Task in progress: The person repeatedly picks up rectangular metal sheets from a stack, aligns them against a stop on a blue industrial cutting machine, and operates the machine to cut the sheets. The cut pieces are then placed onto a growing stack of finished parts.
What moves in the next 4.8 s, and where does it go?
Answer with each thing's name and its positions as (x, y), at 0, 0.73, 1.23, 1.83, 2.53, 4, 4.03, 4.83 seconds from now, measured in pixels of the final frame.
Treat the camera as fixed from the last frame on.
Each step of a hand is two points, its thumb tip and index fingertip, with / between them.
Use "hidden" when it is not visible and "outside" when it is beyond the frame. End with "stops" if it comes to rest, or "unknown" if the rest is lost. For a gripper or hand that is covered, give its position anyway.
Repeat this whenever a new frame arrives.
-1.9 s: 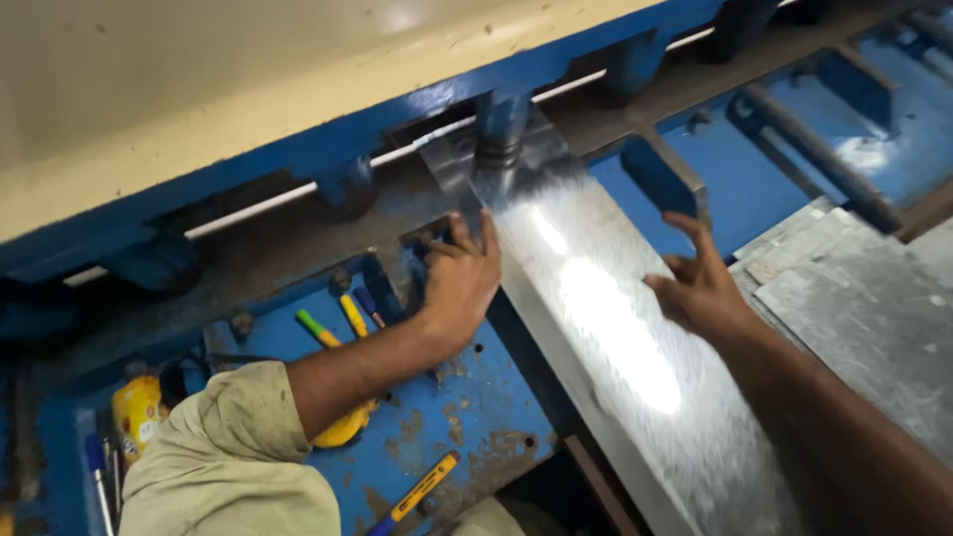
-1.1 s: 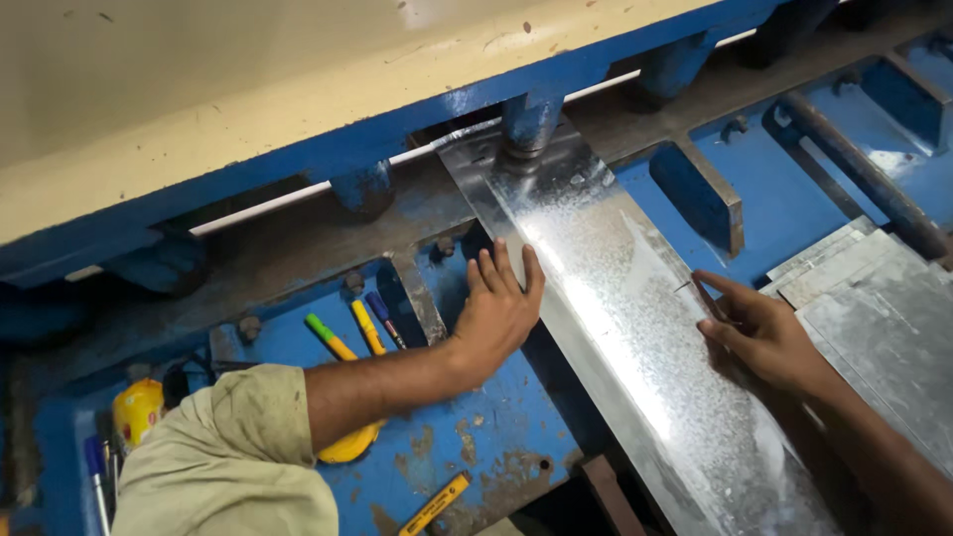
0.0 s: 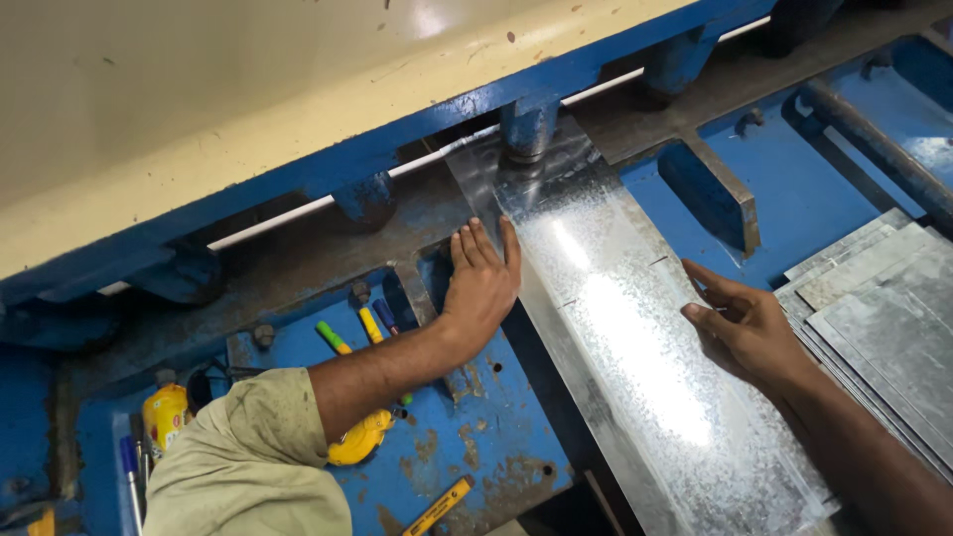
galvanized metal sheet: (625, 328) (626, 326) (623, 323) (627, 318) (629, 323) (579, 239) (578, 236) (550, 219)
right hand: (687, 310)/(684, 267) (686, 309)/(686, 267) (682, 308)/(680, 268) (681, 307)/(683, 270) (684, 310)/(681, 269) (631, 170)/(659, 123) (636, 184)/(660, 130) (630, 289)/(639, 222)

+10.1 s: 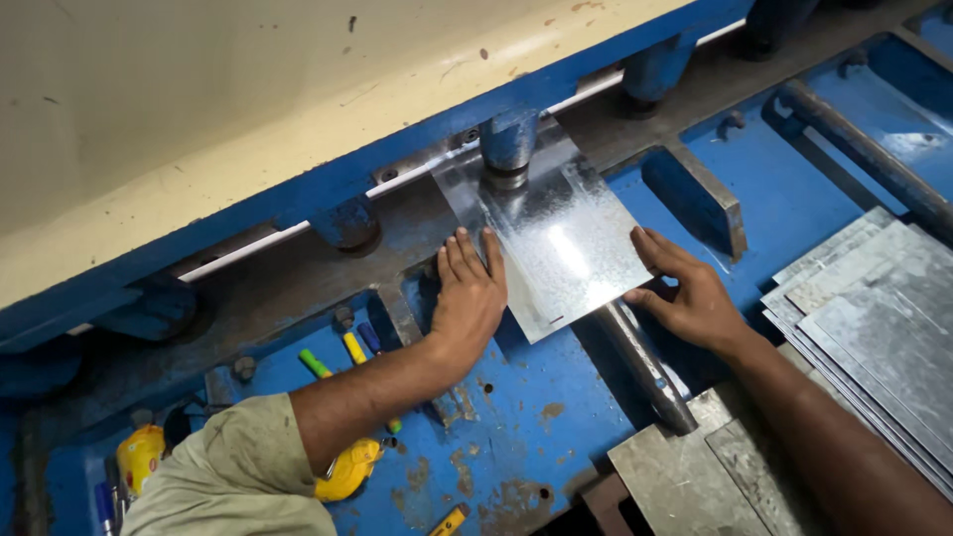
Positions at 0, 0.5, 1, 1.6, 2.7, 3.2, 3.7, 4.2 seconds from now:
galvanized metal sheet: (542, 228) (538, 227) (600, 201) (536, 228) (543, 219) stops
left hand: (479, 273)/(482, 229) (479, 273)/(481, 226) (512, 279)/(510, 225) (511, 306)/(525, 264) (494, 285)/(490, 236) (485, 292)/(485, 239) stops
right hand: (630, 295)/(637, 232) (619, 213)/(624, 231) (714, 247)/(712, 252) (658, 298)/(663, 217) (651, 263)/(643, 229) (648, 271)/(640, 234) stops

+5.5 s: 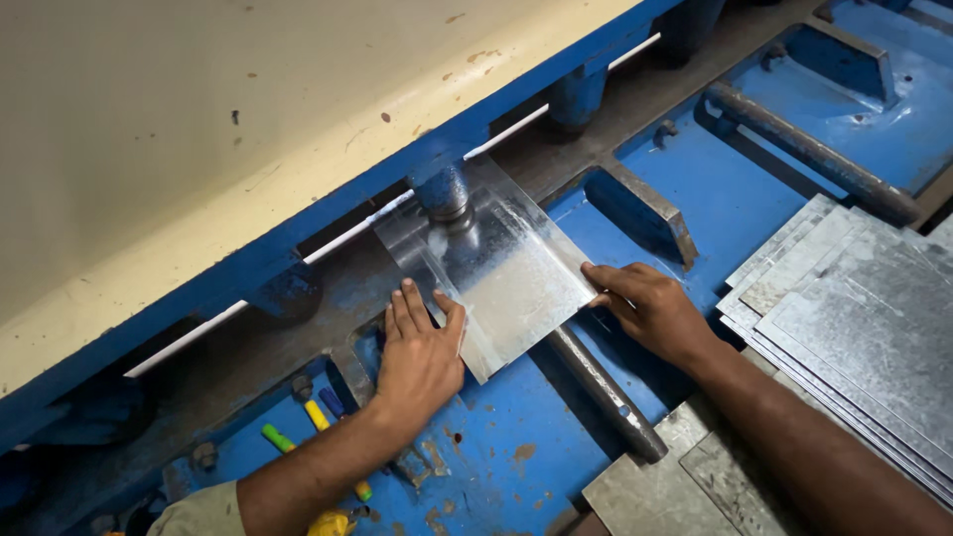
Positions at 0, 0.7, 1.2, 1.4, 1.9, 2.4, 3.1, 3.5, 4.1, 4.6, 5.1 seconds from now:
left hand: (440, 343)/(436, 292) (457, 336)/(443, 282) (458, 335)/(444, 280) stops
right hand: (594, 305)/(586, 268) (602, 296)/(592, 260) (607, 296)/(594, 262) (607, 293)/(595, 258) stops

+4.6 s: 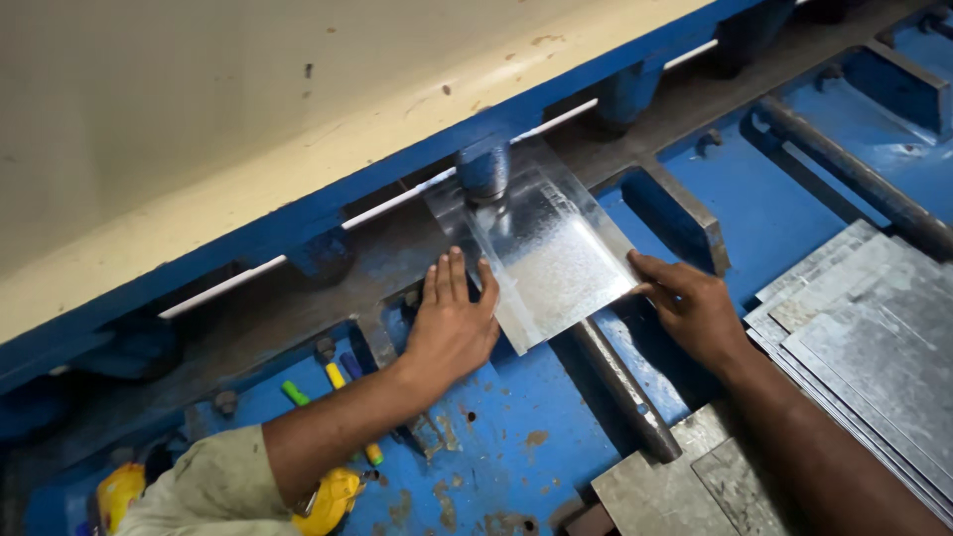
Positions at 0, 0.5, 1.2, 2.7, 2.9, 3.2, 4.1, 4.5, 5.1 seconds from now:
left hand: (493, 317)/(482, 262) (494, 316)/(483, 262) (497, 316)/(482, 262) (520, 318)/(534, 289) (525, 320)/(541, 282) (518, 331)/(528, 294) (525, 332)/(526, 306) (530, 319)/(538, 295) (253, 321)/(182, 291)
right hand: (643, 291)/(634, 255) (646, 289)/(638, 256) (647, 286)/(638, 252) (483, 492)/(415, 491) outside/(494, 533) outside outside (889, 526)/(854, 518) (534, 353)/(543, 275)

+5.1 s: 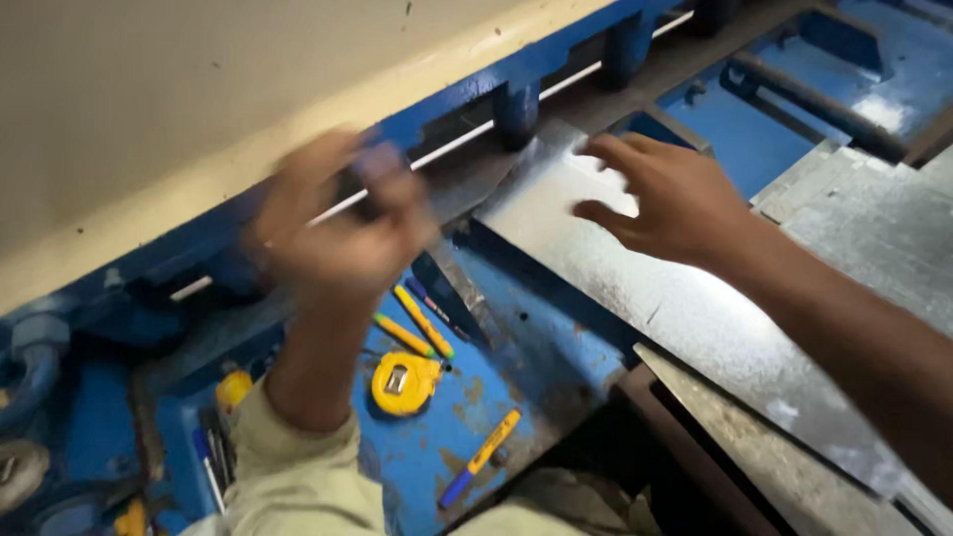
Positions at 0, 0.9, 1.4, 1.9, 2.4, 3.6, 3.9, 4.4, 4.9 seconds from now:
galvanized metal sheet: (692, 298) (686, 283) (660, 264) (604, 199) (595, 182) (571, 155) (567, 154) (566, 155) (585, 153)
left hand: (404, 140)/(375, 94) (566, 255)/(566, 250) (561, 264)/(563, 256) (544, 231)/(548, 216) (532, 227)/(531, 216) (518, 222)/(508, 175) stops
right hand: (583, 229)/(588, 167) (867, 438)/(852, 332) (863, 443)/(823, 316) (714, 350)/(700, 244) (709, 276)/(678, 196) (650, 226)/(657, 185) stops

